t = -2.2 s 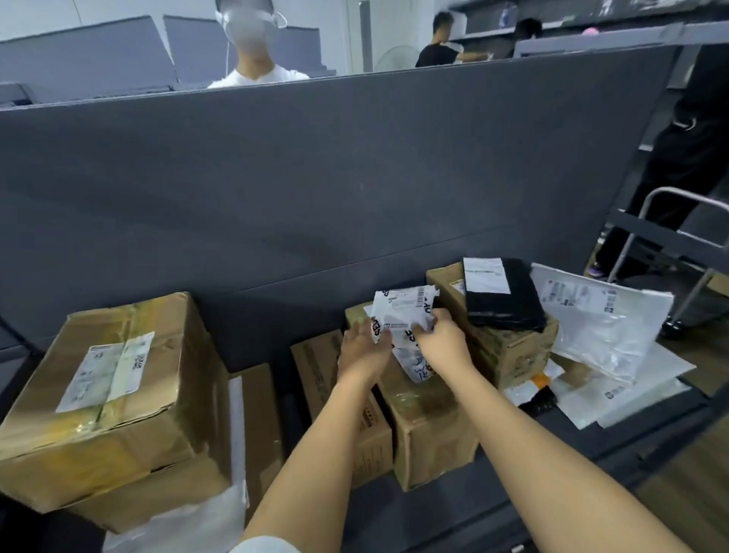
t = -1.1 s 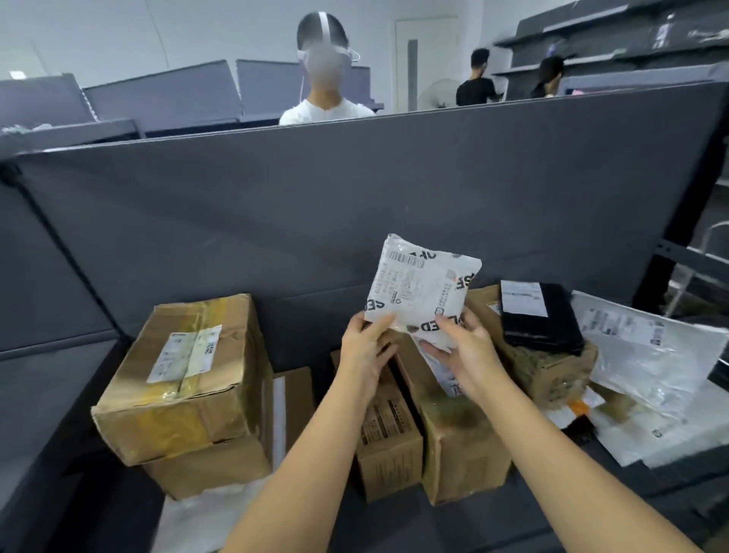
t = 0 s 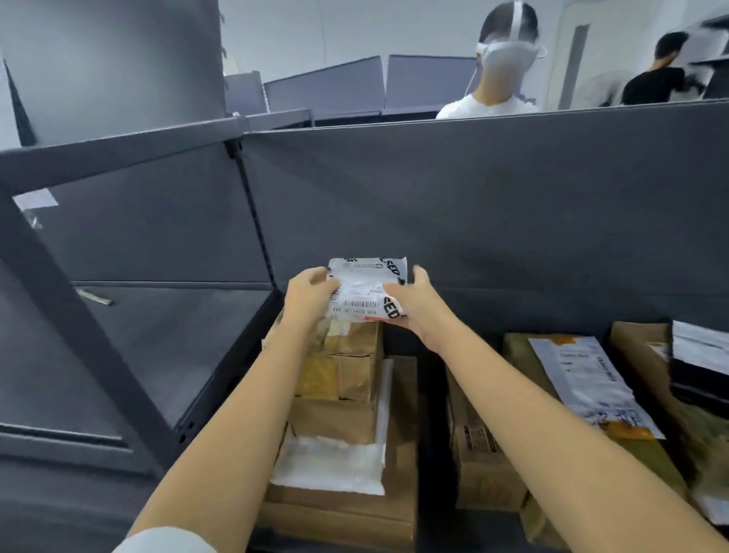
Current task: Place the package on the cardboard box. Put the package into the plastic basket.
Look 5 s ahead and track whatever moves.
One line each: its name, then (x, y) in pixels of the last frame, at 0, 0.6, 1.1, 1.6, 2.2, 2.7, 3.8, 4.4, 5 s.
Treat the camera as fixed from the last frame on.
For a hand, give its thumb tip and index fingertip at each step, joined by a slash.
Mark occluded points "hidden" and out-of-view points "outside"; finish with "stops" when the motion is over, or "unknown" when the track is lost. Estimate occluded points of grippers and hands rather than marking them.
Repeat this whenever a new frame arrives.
white mailer with black lettering: (366, 288) (336, 311) stops
white mailer with orange tape: (590, 382) (590, 382) (590, 382) (574, 379) (585, 385) (626, 388) outside outside outside
left hand: (334, 282)/(330, 270) (313, 288)/(305, 287) (500, 332)/(495, 310) (533, 392)/(544, 394) (535, 386)/(545, 372) (564, 356)/(570, 360) outside outside outside
right hand: (384, 285)/(393, 269) (366, 300)/(382, 284) (549, 396)/(579, 381) (563, 425)/(563, 412) (600, 386)/(592, 376) (622, 375)/(606, 364) outside outside outside

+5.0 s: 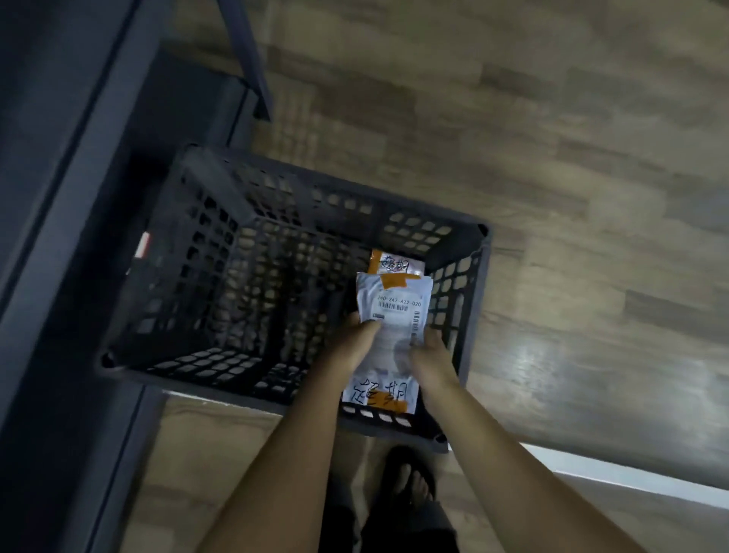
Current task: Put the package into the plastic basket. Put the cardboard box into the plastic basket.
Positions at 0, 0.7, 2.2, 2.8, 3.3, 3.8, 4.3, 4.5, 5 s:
right hand: (408, 350)/(406, 333) (389, 345)/(391, 338) unknown

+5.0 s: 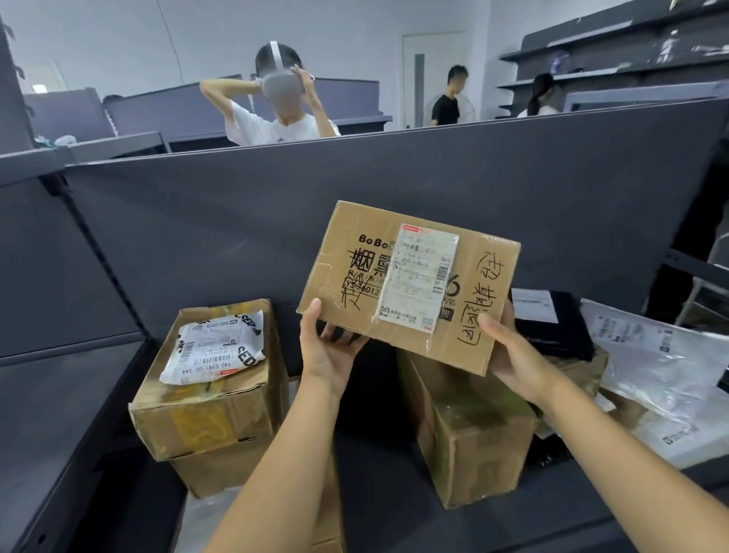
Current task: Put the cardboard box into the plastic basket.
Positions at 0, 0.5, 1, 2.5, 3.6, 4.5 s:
small printed BoBo cardboard box: (410, 286) (435, 275) (426, 306) (588, 332) outside outside
left hand: (324, 302)/(335, 293) (332, 290)/(360, 290) (324, 292)/(354, 294) (466, 340)/(465, 323) outside outside
right hand: (472, 319)/(481, 286) (509, 287)/(502, 250) (507, 284)/(488, 258) (645, 384)/(699, 340) outside outside

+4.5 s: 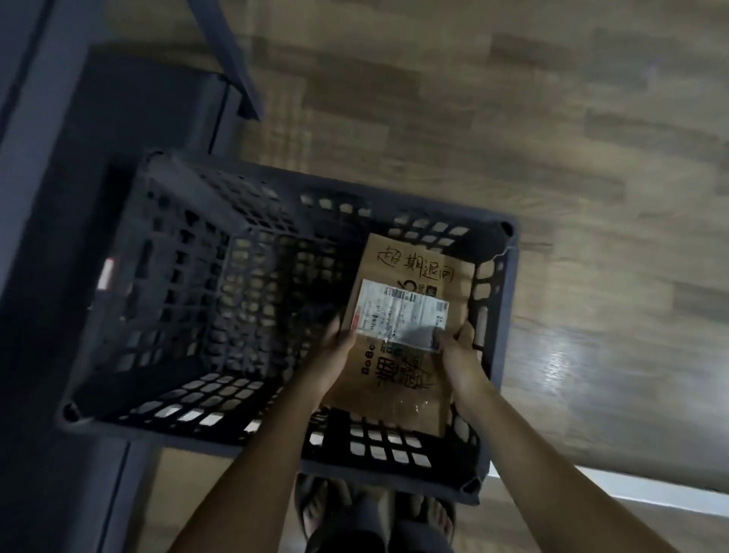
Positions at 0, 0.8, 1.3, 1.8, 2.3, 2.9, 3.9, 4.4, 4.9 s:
small printed BoBo cardboard box: (399, 333) (396, 328) (388, 374) stops
left hand: (353, 322)/(346, 305) (354, 333)/(350, 326) (324, 286)/(299, 313) unknown
right hand: (435, 327)/(445, 314) (407, 338)/(440, 302) (357, 283)/(344, 307) unknown

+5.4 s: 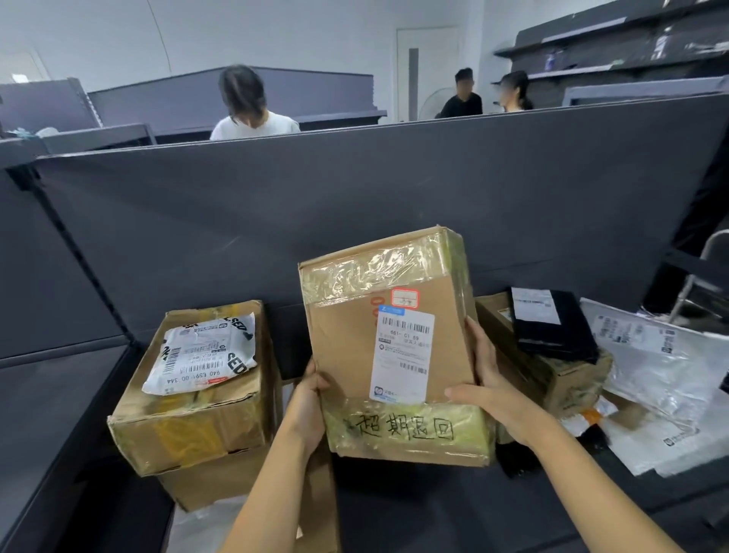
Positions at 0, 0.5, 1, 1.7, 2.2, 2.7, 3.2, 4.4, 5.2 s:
large cardboard box with yellowish tape: (394, 345) (416, 349) (401, 344) (409, 359) (441, 375) outside outside outside outside
left hand: (329, 390)/(338, 348) (342, 384)/(342, 331) (336, 378)/(335, 328) (338, 390)/(342, 335) (362, 409)/(362, 343) (628, 511)/(620, 416) outside outside outside
right hand: (439, 394)/(460, 313) (470, 364)/(453, 355) (450, 357)/(436, 354) (464, 380)/(450, 373) (511, 401)/(495, 395) outside outside outside outside

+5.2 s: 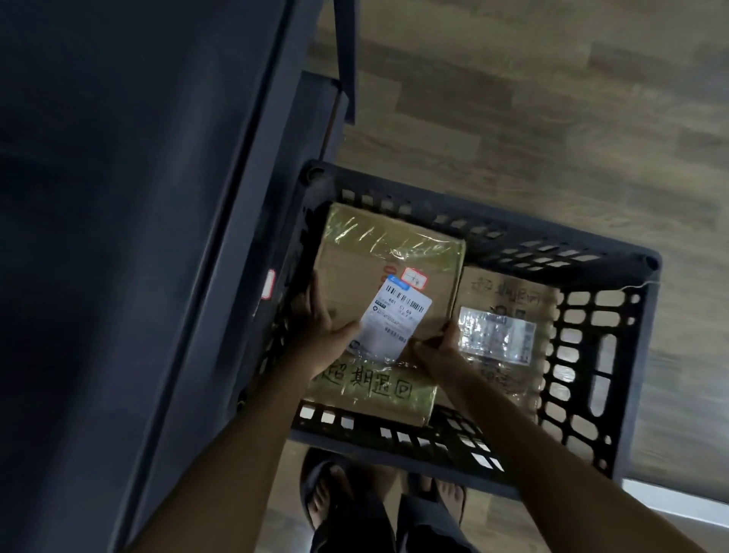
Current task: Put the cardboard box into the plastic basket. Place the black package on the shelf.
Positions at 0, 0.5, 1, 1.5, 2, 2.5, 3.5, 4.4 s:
large cardboard box with yellowish tape: (382, 314) (384, 315) (394, 403) (394, 403) (394, 403) hidden hidden hidden
left hand: (359, 320)/(311, 273) (366, 345)/(333, 287) (367, 349)/(361, 313) unknown
right hand: (414, 349)/(431, 319) (412, 355)/(435, 304) (429, 352)/(420, 316) unknown

